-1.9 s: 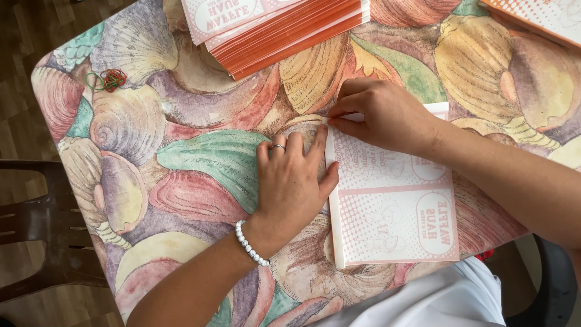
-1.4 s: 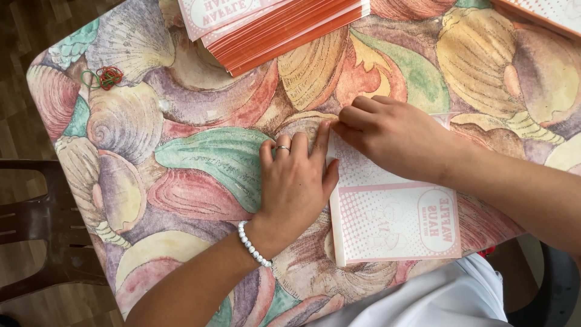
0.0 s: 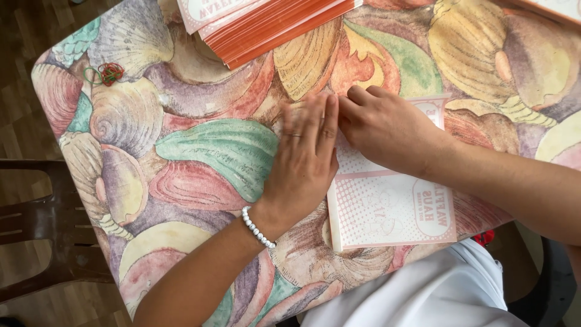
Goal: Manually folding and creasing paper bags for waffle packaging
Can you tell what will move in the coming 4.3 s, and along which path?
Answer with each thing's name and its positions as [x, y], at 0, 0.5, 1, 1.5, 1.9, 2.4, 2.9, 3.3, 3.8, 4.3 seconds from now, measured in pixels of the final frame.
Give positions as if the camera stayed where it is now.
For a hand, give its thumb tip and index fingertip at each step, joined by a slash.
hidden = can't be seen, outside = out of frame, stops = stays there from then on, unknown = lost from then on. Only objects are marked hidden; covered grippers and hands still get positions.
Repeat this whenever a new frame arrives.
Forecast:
orange and white Waffle Haus paper bag: [390, 174] [390, 173] [394, 172] [397, 175] [397, 173] [396, 174] [393, 175] [389, 176] [392, 158] [414, 63]
left hand: [338, 149]/[333, 100] [333, 153]/[348, 104] [340, 151]/[355, 106] [345, 140]/[371, 105] [357, 138]/[373, 102] [356, 136]/[381, 104] [350, 128]/[378, 106] [353, 131]/[368, 112] [351, 116]/[340, 109] [344, 98]/[350, 85]
right hand: [356, 121]/[351, 118] [417, 113]/[403, 103] [423, 123]/[396, 106] [418, 120]/[392, 102] [439, 111]/[432, 104] [439, 110]/[438, 117] [463, 114]/[439, 105] [417, 120]/[409, 117] [447, 74]/[428, 10] [436, 72]/[436, 45]

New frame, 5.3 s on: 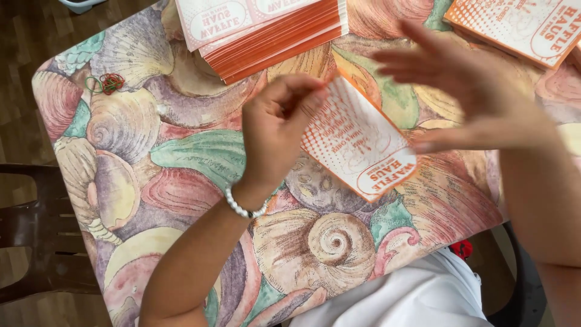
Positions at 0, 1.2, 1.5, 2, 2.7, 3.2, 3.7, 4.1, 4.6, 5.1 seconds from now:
orange and white Waffle Haus paper bag: [357, 136] [380, 131] [381, 128] [378, 143] [376, 132] [375, 120] [396, 131] stops
left hand: [326, 97]/[326, 90] [331, 120]/[334, 112] [331, 121]/[332, 111] [327, 123]/[329, 116] [322, 121]/[321, 117] [318, 132]/[314, 130] [344, 152]/[359, 127] [353, 163]/[359, 127] [355, 171]/[361, 124] [355, 171]/[361, 125]
right hand: [419, 158]/[404, 31] [379, 125]/[386, 67] [403, 81]/[402, 70] [415, 116]/[425, 89] [342, 106]/[350, 80] [342, 151]/[346, 148] [373, 173]/[367, 171] [404, 173]/[396, 162] [435, 167]/[425, 153] [432, 172]/[426, 156]

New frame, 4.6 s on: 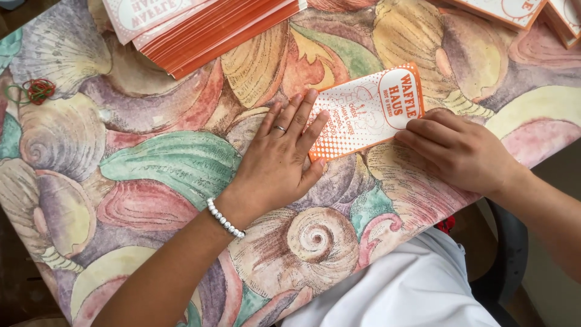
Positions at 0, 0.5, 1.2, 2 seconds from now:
right hand: [411, 147]/[399, 133] [408, 152]/[400, 135] [340, 102]/[337, 87] [403, 146]/[394, 142]

